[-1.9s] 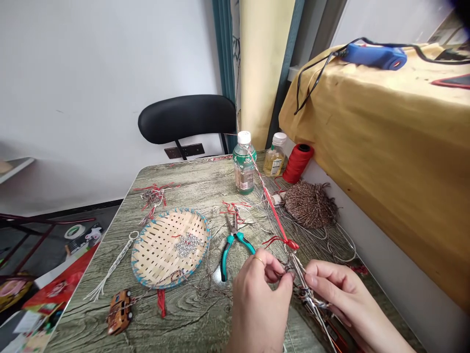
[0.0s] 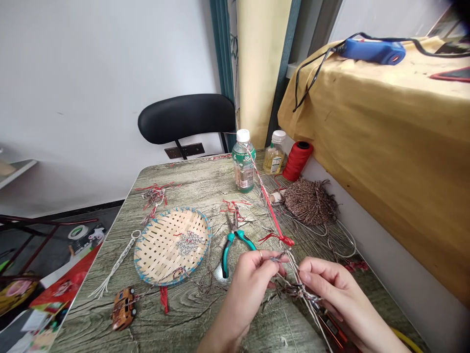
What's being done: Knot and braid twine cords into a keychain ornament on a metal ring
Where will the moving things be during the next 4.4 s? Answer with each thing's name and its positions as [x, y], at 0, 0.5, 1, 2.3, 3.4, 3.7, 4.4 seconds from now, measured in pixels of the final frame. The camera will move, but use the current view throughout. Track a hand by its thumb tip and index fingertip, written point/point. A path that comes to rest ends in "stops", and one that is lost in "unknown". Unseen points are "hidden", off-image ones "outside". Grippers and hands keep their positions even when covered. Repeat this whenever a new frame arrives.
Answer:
twine cord keychain on a metal ring: [296, 278] [302, 281] [308, 286] [318, 293] [305, 283] [302, 284] [291, 275]
left hand: [276, 261]/[284, 259] [184, 284]/[183, 273] unknown
right hand: [298, 269]/[309, 295] [304, 269]/[315, 293] [309, 269]/[316, 292] [354, 304]/[346, 307] [307, 265]/[314, 276] [302, 247]/[287, 254] [297, 257]/[302, 270]

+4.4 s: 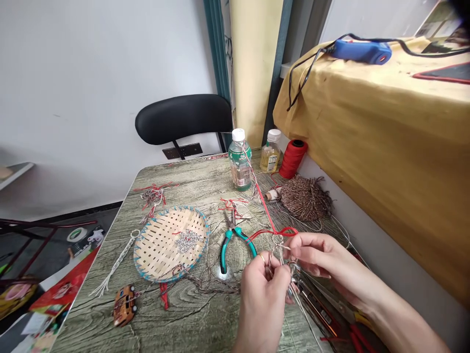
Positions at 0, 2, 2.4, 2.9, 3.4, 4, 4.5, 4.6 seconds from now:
twine cord keychain on a metal ring: [285, 267] [302, 282] [299, 282] [308, 285] [312, 288] [313, 290] [310, 283] [311, 284]
left hand: [285, 264]/[283, 276] [300, 272]/[299, 281] [292, 267]/[297, 281] [315, 296]/[302, 277] [319, 298]/[306, 282] [314, 302]/[309, 295] [300, 283]/[303, 296] [300, 284]/[302, 300]

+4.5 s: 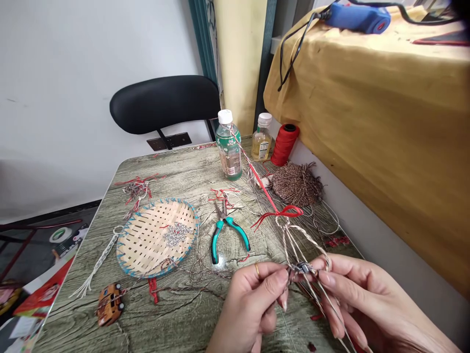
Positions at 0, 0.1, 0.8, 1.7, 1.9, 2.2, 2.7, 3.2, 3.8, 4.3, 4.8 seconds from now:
left hand: [291, 269]/[294, 281] [291, 271]/[293, 285] [276, 271]/[278, 282] [293, 277]/[283, 272] [299, 279]/[289, 277] [290, 277]/[282, 280] [276, 261]/[277, 262] [290, 275]/[287, 280] [271, 265]/[268, 273] [270, 264]/[266, 286] [279, 255]/[280, 240]
right hand: [311, 272]/[304, 286] [312, 272]/[311, 290] [324, 262]/[316, 276] [299, 289]/[302, 292] [301, 277]/[309, 292] [304, 267]/[308, 285] [308, 251]/[300, 256] [300, 272]/[295, 281] [311, 247]/[319, 272] [314, 247]/[326, 274] [310, 253]/[320, 273]

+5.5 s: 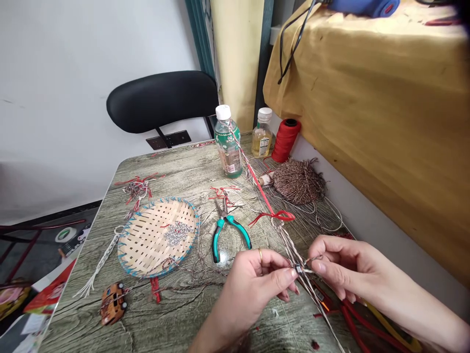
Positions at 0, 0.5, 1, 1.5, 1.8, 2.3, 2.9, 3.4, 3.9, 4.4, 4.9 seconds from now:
twine cord keychain on a metal ring: [299, 268] [296, 265] [293, 255] [287, 240] [286, 243] [286, 242] [282, 243] [283, 241] [288, 240] [292, 239] [293, 235]
left hand: [298, 271]/[295, 276] [290, 262]/[287, 268] [276, 247]/[275, 252] [257, 236]/[257, 240] [254, 245]/[252, 245] [271, 237]/[271, 231] [276, 241]/[275, 246] [272, 236]/[273, 243] [281, 235]/[282, 238] [286, 236]/[288, 244] [285, 229]/[287, 241]
right hand: [308, 265]/[316, 276] [300, 267]/[315, 274] [302, 237]/[291, 221] [309, 213]/[299, 195] [309, 223]/[303, 221] [291, 259]/[296, 258] [285, 240]/[269, 241] [287, 230]/[302, 257] [295, 233]/[311, 250] [298, 237]/[316, 252] [300, 239]/[312, 256]

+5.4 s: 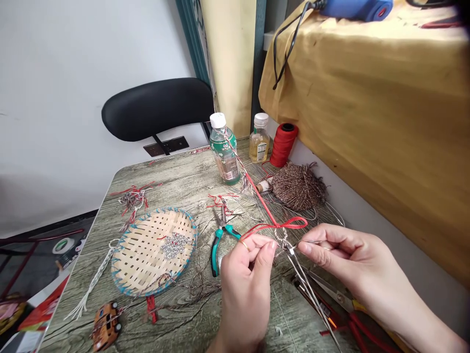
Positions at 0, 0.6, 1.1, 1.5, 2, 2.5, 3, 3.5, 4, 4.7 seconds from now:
twine cord keychain on a metal ring: [290, 250] [289, 255] [291, 249] [292, 247] [292, 251] [286, 254] [286, 250] [290, 253] [287, 255] [278, 255]
left hand: [274, 242]/[279, 251] [293, 258]/[292, 265] [289, 251]/[285, 258] [292, 248]/[287, 255] [293, 250]/[285, 254] [276, 252]/[283, 265] [268, 243]/[270, 252] [284, 246]/[289, 253] [280, 251]/[280, 258] [266, 252]/[271, 262]
right hand: [298, 244]/[302, 258] [292, 265]/[315, 285] [297, 258]/[311, 280] [295, 250]/[299, 264] unknown

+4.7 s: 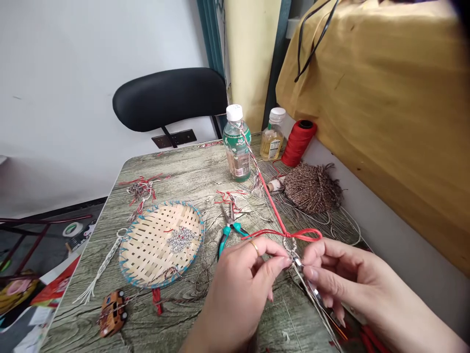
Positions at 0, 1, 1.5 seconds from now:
left hand: [282, 257]/[287, 268] [292, 256]/[299, 274] [300, 267]/[300, 282]
right hand: [297, 265]/[308, 277] [304, 254]/[306, 272] [308, 253]/[310, 272]

